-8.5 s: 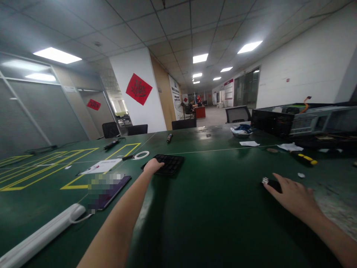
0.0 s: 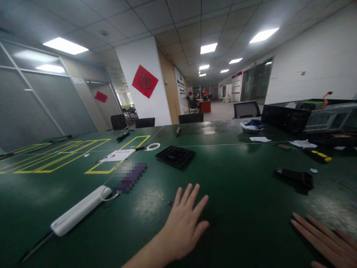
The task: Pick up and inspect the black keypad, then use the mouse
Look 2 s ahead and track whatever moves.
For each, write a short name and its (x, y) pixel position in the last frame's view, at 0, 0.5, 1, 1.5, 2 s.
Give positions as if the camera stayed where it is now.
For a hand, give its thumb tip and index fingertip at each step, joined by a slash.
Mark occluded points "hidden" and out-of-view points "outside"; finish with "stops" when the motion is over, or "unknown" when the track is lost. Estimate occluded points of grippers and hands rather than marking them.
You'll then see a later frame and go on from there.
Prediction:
black mouse-like handheld device: (295, 178) (295, 178) (295, 178) (254, 170) (242, 180)
tiny dark part: (169, 203) (163, 197) (158, 192) hidden hidden
left hand: (206, 225)/(207, 197) (175, 196)/(175, 200) (162, 184)/(162, 187) (173, 156)/(169, 155) (179, 157)/(175, 156)

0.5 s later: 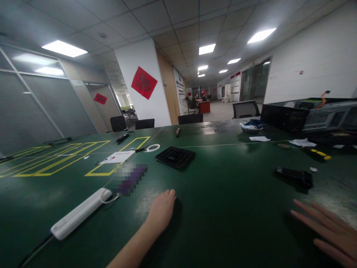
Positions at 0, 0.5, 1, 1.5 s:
black mouse-like handheld device: (294, 177) (294, 177) (253, 169) (242, 180)
tiny dark part: (163, 198) (158, 193) hidden hidden
left hand: (175, 197)/(175, 201) (162, 185)/(162, 188) (173, 156)/(169, 156) (179, 157)/(175, 157)

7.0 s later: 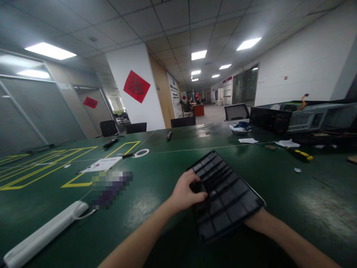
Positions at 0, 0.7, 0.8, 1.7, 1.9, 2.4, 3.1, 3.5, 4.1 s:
black keypad-like grid tray: (224, 195) (163, 162) (164, 162) (160, 163) stops
black mouse-like handheld device: hidden (222, 201) (222, 201) (263, 173) (282, 178) (289, 180) (289, 180) (277, 177) (230, 184)
left hand: (202, 194)/(199, 185) (163, 161)/(155, 164) (162, 161)/(156, 162) (165, 202)/(164, 194) (165, 201)/(164, 194) (166, 202)/(165, 195) (160, 197)/(154, 187) (153, 196)/(153, 199) (148, 164)/(148, 166)
right hand: (227, 209)/(219, 196) (224, 209)/(218, 196) (224, 209)/(218, 195) (261, 179)/(261, 171) (279, 179)/(281, 173) (304, 227)/(298, 200) (292, 181)/(298, 172) (274, 179)/(278, 176) (230, 187)/(228, 181)

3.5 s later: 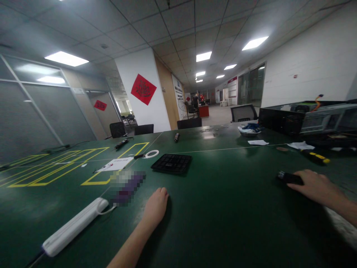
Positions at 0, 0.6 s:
black mouse-like handheld device: (291, 179) (244, 184)
left hand: (167, 194)/(167, 197) (161, 163)/(161, 165)
right hand: (288, 181)/(292, 177) (243, 187)/(240, 181)

